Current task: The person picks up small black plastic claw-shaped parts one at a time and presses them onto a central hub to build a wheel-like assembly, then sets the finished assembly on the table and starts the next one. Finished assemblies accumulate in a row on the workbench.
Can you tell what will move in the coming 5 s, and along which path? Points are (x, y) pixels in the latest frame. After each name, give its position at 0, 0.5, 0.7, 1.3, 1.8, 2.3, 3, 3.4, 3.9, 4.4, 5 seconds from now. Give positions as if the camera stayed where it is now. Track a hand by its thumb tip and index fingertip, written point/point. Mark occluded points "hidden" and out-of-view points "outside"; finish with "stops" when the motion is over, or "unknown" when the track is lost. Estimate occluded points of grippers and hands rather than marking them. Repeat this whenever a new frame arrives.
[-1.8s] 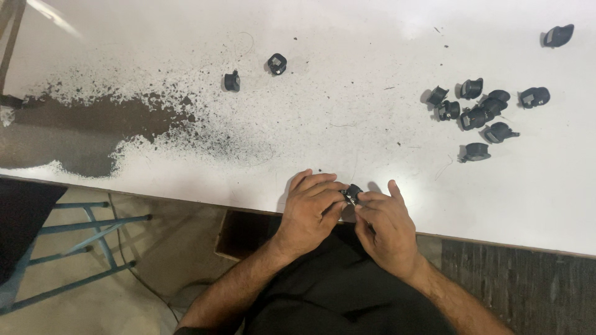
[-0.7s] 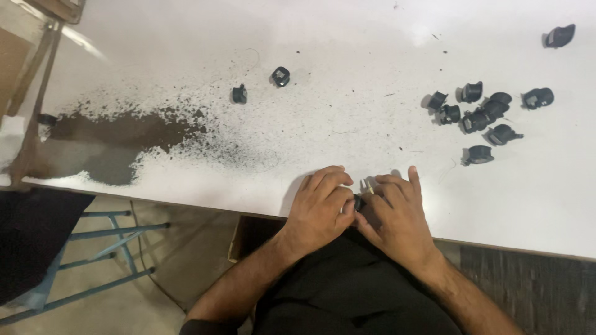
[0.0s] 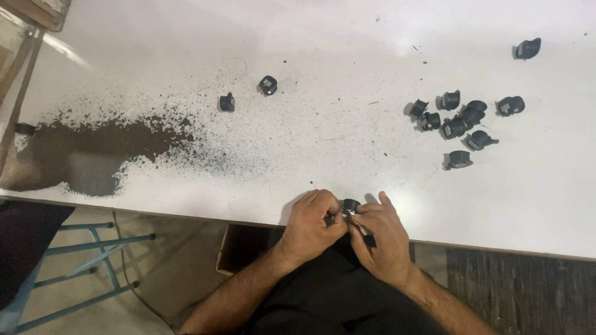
small knife with taped handle: (358, 224) (362, 224) (427, 182) (415, 114) (419, 112) (359, 227) (434, 193) (434, 196) (430, 198) (426, 197) (377, 183)
small black plastic bobbin: (350, 207) (354, 204) (417, 161) hidden hidden hidden hidden hidden hidden hidden hidden
small black plastic bobbin: (226, 102) (226, 102) (226, 102) (226, 102) (226, 102) (226, 102) (267, 116) (291, 124) (308, 168) (278, 179) (344, 200)
small black plastic bobbin: (267, 85) (267, 85) (267, 85) (267, 85) (267, 85) (267, 85) (267, 85) (293, 117) (330, 163) stops
bunch of black plastic bobbins: (458, 125) (458, 125) (458, 125) (488, 106) (569, 49) stops
left hand: (341, 214)/(331, 215) (345, 214)/(339, 214) (320, 194)/(318, 196) (269, 186)/(265, 185) (267, 205)/(262, 203) (234, 189)/(230, 192) (280, 82)/(244, 66) (347, 144)/(326, 112) (303, 179)/(296, 142) (288, 189)/(284, 177) (343, 213)/(347, 186)
right hand: (352, 228)/(356, 217) (360, 224)/(359, 213) (416, 186)/(427, 174) (425, 121)/(428, 112) (422, 118)/(427, 100) (361, 231)/(353, 233) (435, 201)/(427, 195) (434, 203)/(426, 198) (433, 204)/(425, 199) (423, 204)/(422, 200) (358, 225)/(371, 194)

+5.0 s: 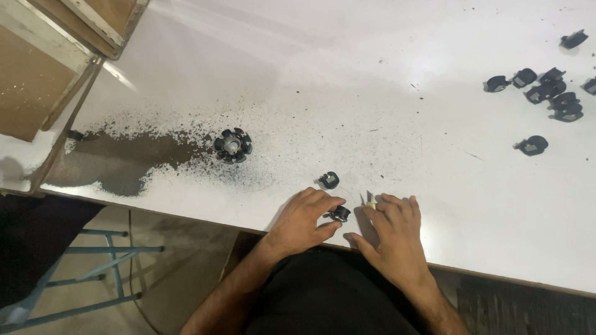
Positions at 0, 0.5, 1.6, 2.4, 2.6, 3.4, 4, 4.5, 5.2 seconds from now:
small knife with taped handle: (371, 201) (359, 200) (363, 227) (355, 231) (355, 229) (350, 228) (367, 197) (359, 203) (360, 203)
left hand: (338, 226)/(343, 202) (342, 225)/(344, 217) (343, 225)/(335, 210) (336, 222)/(334, 219) (340, 223)/(339, 219) (336, 221)/(337, 216) (333, 224)/(326, 208) (329, 220)/(327, 217) (303, 238)/(300, 233)
right hand: (352, 239)/(365, 211) (348, 230)/(355, 208) (359, 233)/(368, 218) (352, 236)/(353, 225) (350, 236)/(351, 224) (350, 237)/(350, 230) (354, 226)/(358, 207) (344, 229)/(353, 211) (345, 227)/(357, 213)

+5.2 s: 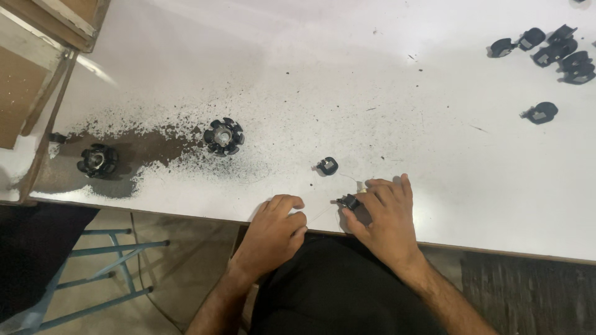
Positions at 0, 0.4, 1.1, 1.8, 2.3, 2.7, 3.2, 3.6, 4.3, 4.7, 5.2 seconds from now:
small knife with taped handle: (361, 188) (362, 188) (359, 187) (361, 188) (362, 223) (361, 225) (422, 185) (385, 186) (377, 182) (378, 190) (375, 191)
small black plastic bobbin: (349, 201) (348, 203) (349, 205) (349, 204) (352, 205) (354, 205) (409, 171) (494, 139) stops
small black plastic bobbin: (328, 166) (328, 166) (328, 166) (328, 166) (328, 166) (328, 166) (328, 166) (329, 166) (362, 202) stops
left hand: (305, 229)/(302, 224) (338, 214)/(334, 185) (341, 203)/(338, 199) (334, 207)/(330, 205) (343, 211)/(335, 211) (345, 213)/(335, 214) (296, 187)/(292, 185) (322, 171)/(317, 154) (353, 219)/(354, 211) (346, 216)/(344, 213) (347, 214)/(347, 209)
right hand: (348, 214)/(359, 199) (347, 215)/(359, 198) (347, 218)/(356, 197) (347, 217)/(358, 199) (355, 224)/(361, 212) (355, 224)/(358, 213) (416, 187)/(426, 178) (391, 199)/(390, 191) (369, 213)/(375, 190) (360, 211)/(375, 195) (356, 218)/(371, 203)

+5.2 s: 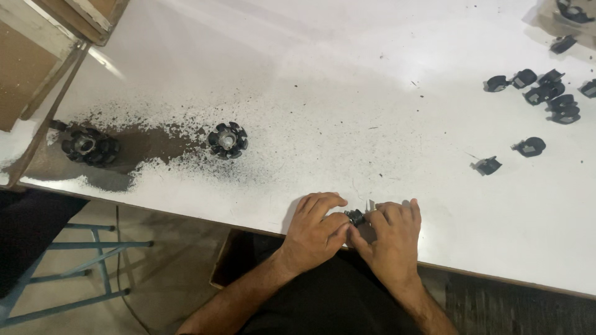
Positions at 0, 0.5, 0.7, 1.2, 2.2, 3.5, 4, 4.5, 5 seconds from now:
small knife with taped handle: (372, 207) (374, 219) (362, 236) (362, 237) (359, 240) (372, 209) (379, 209) (363, 243) (377, 238)
small black plastic bobbin: (355, 217) (353, 217) (355, 217) (354, 217) (352, 218) (363, 224) (356, 221) (358, 221) (372, 217)
left hand: (344, 226)/(344, 221) (347, 236)/(340, 221) (346, 226)/(344, 220) (351, 231)/(346, 226) (342, 226)/(344, 219) (352, 229)/(350, 224) (344, 226)/(336, 225) (344, 230)/(339, 226) (356, 232)/(354, 228)
right hand: (351, 231)/(367, 218) (368, 238)/(370, 225) (359, 239)/(364, 228) (355, 237)/(359, 229) (355, 241)/(355, 234) (360, 234)/(369, 214) (368, 230)/(374, 218) (358, 243)/(364, 233) (373, 239)/(376, 229)

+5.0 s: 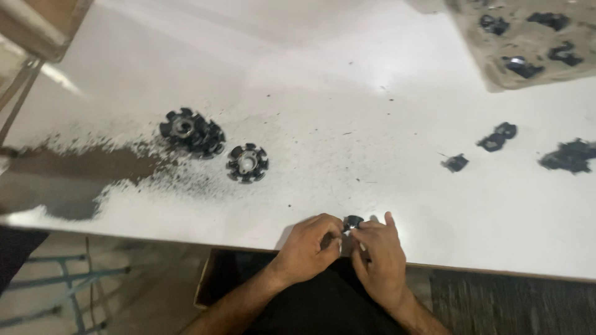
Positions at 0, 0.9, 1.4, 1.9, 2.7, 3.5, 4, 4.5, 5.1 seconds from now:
small knife with taped handle: (359, 243) (587, 95) (299, 237) (403, 208) (347, 226) (345, 236) stops
black wheel-like stator core: (247, 163) (247, 163) (247, 163) (302, 190) (321, 227) (327, 226) stops
left hand: (338, 239)/(336, 235) (316, 238)/(315, 233) (236, 200)/(220, 186) (311, 213)/(303, 167) (293, 245)/(289, 239) (327, 231)/(321, 219) (330, 231)/(326, 225) (324, 224)/(321, 220) (320, 223)/(317, 218)
right hand: (356, 244)/(358, 234) (563, 100)/(567, 93) (304, 245)/(298, 233) (401, 216)/(398, 214) (341, 226)/(346, 218) (340, 236)/(345, 226) (339, 232)/(340, 225) stops

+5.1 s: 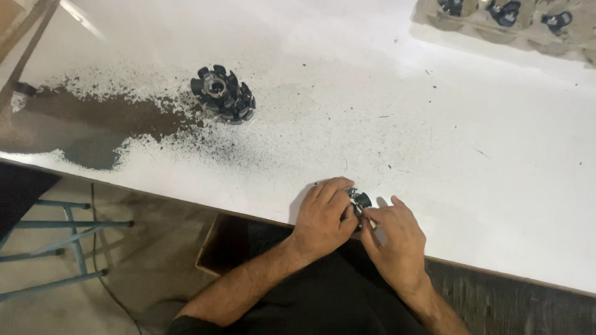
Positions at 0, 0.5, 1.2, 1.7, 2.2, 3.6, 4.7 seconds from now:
small knife with taped handle: (370, 221) (376, 214) (376, 211) (371, 221) (372, 221) (464, 194) (392, 212)
black wheel-like stator core: (353, 207) (355, 209) (356, 211) (355, 213) (356, 211) (446, 188) (480, 179)
black wheel-like stator core: (214, 86) (214, 86) (214, 86) (214, 86) (214, 86) (216, 86) (357, 202)
left hand: (349, 206)/(348, 200) (352, 205)/(347, 193) (346, 212)/(351, 205) (349, 206)/(348, 200) (345, 207)/(347, 200) (241, 97)/(200, 75) (363, 220)/(355, 190)
right hand: (365, 221)/(369, 213) (370, 211)/(377, 205) (369, 211)/(375, 203) (364, 221)/(370, 210) (364, 220)/(370, 212) (455, 195)/(466, 191) (388, 215)/(398, 207)

